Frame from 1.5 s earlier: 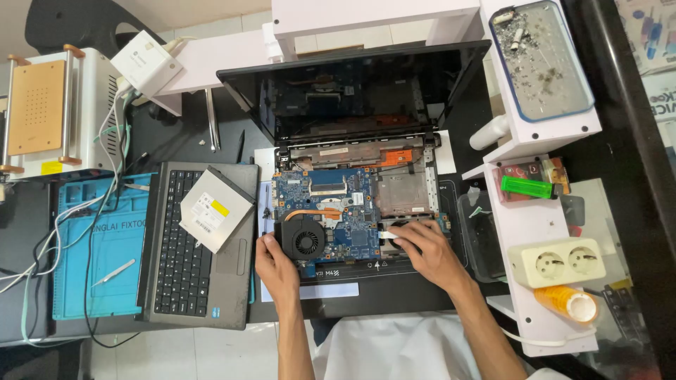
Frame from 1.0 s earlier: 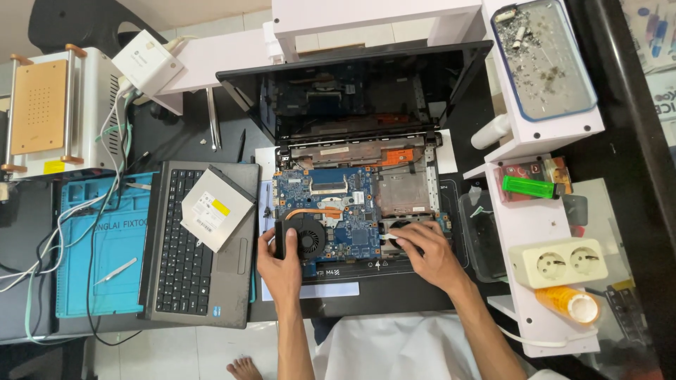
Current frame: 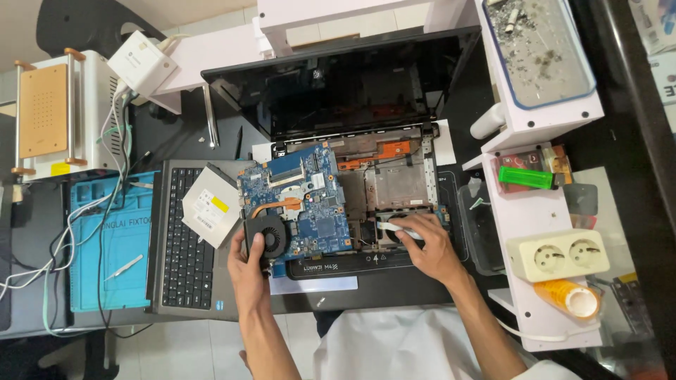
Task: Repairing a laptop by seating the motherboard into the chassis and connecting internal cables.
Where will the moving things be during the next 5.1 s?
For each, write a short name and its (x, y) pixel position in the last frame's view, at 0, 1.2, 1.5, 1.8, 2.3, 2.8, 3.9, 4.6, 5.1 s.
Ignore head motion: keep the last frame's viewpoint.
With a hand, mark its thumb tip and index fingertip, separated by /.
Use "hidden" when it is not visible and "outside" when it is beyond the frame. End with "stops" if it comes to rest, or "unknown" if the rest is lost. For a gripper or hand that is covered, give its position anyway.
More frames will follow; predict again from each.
blue laptop motherboard: (296, 205) (348, 276) (335, 256) (339, 251) (333, 235) (341, 235) (307, 211) (319, 213) (319, 210)
white ribbon cable: (399, 229) (392, 253) (392, 253) (392, 253) (392, 253) hidden (370, 245) (366, 243) (378, 235)
left hand: (258, 236)/(251, 227) (297, 307)/(293, 314) (296, 288)/(291, 297) (307, 285)/(304, 290) (282, 265)/(286, 252) (304, 245)/(289, 232) (261, 230)/(261, 217) (273, 224)/(272, 212) (274, 221)/(275, 209)
right hand: (399, 231)/(395, 220) (433, 198)/(407, 209) (425, 190)/(394, 204) (399, 202)/(389, 207) (392, 219)/(393, 211) (400, 222)/(398, 212) (382, 247)/(384, 231) (388, 244)/(380, 229) (390, 244)/(382, 231)

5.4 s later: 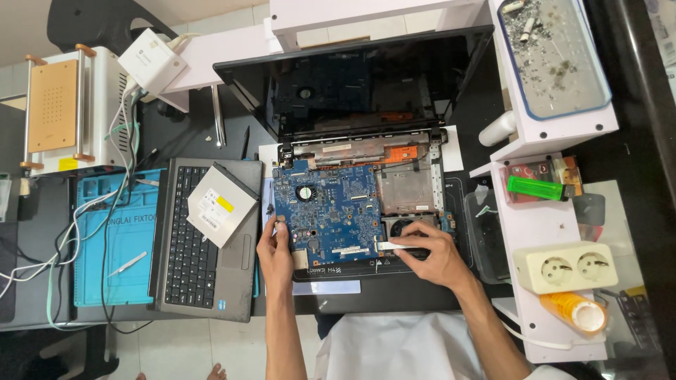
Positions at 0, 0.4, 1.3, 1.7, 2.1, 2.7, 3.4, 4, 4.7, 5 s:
white ribbon cable: (399, 246) (399, 247) (399, 247) (400, 247) (400, 247) (399, 246) (392, 250) (392, 251) (385, 246) (386, 246)
right hand: (399, 253)/(393, 239) (398, 252)/(393, 239) (398, 254)/(392, 241) (393, 254)/(390, 240) (391, 254)/(390, 242) (388, 254)/(388, 243) (384, 258)/(385, 247) (385, 256)/(386, 246) (380, 235)/(389, 232) (383, 236)/(389, 230)

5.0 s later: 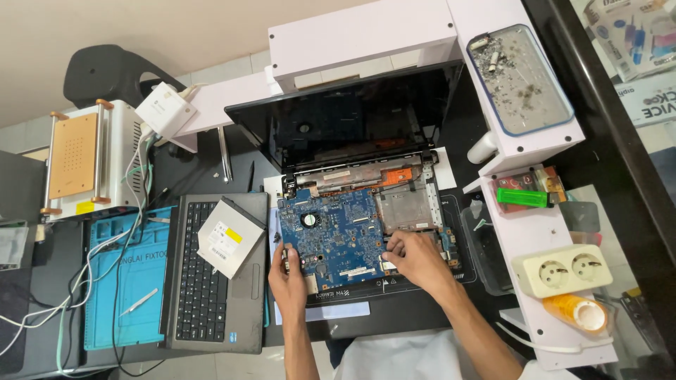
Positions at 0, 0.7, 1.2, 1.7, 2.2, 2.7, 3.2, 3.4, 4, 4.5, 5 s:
white ribbon cable: (389, 265) (385, 269) (411, 263) (411, 263) (390, 269) (389, 268) (399, 266) stops
left hand: (293, 251)/(285, 242) (292, 251)/(286, 243) (293, 251)/(285, 242) (290, 250)/(281, 244) (291, 253)/(282, 244) (292, 252)/(284, 243) (293, 252)/(282, 243) (293, 249)/(280, 241) (298, 245)/(285, 238) (290, 241)/(282, 234) (279, 207)/(276, 201)
right hand: (386, 255)/(391, 250) (389, 254)/(393, 251) (428, 207)/(433, 203) (434, 211)/(446, 182) (385, 280)/(385, 268) (386, 281)/(385, 271) (405, 259)/(402, 246) (432, 234)/(438, 218) (375, 214)/(375, 198) (355, 203)/(355, 190) (341, 203)/(346, 187)

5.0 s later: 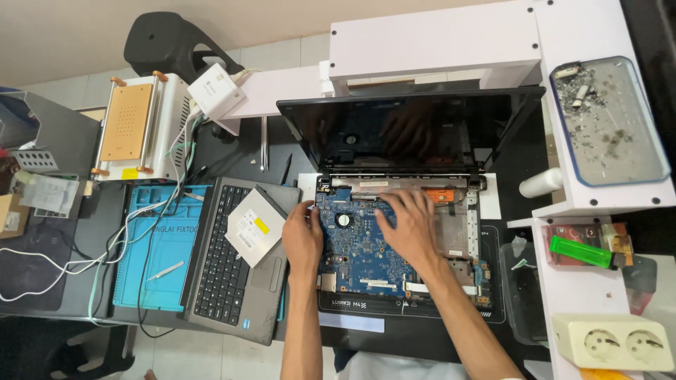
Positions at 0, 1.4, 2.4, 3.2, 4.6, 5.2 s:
left hand: (312, 207)/(310, 200) (299, 186)/(298, 190) (309, 193)/(310, 196) (326, 235)/(321, 226) (343, 217)/(332, 199) (329, 203)/(320, 189)
right hand: (377, 214)/(384, 198) (361, 218)/(366, 203) (370, 210)/(369, 203) (405, 229)/(413, 211) stops

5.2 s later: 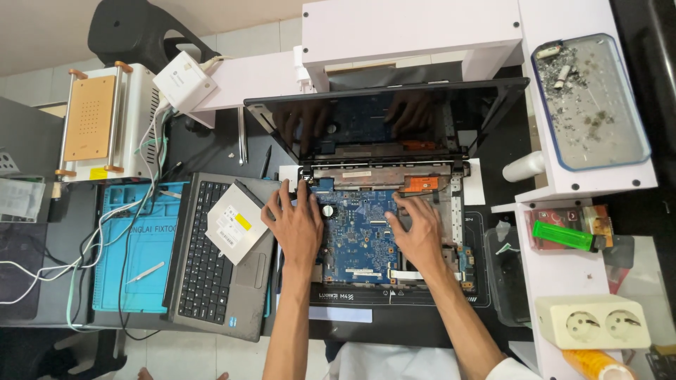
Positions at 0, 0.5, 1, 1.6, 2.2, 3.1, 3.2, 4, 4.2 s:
black cable with connector: (291, 194) (291, 194) (291, 194) (291, 194) (291, 194) (313, 181) stops
left hand: (310, 196)/(300, 182) (311, 195)/(303, 181) (334, 211)/(326, 190) (326, 215)/(324, 191) (291, 193)/(283, 179) (317, 181)/(318, 174) (319, 179)/(319, 173) (317, 184)/(320, 179) (317, 185)/(321, 180)
right hand: (387, 217)/(394, 198) (387, 218)/(395, 197) (387, 219)/(393, 197) (380, 217)/(385, 195) (331, 219)/(328, 197) (330, 220)/(328, 197) (331, 219)/(329, 197) (331, 217)/(333, 191) (331, 217)/(333, 191)

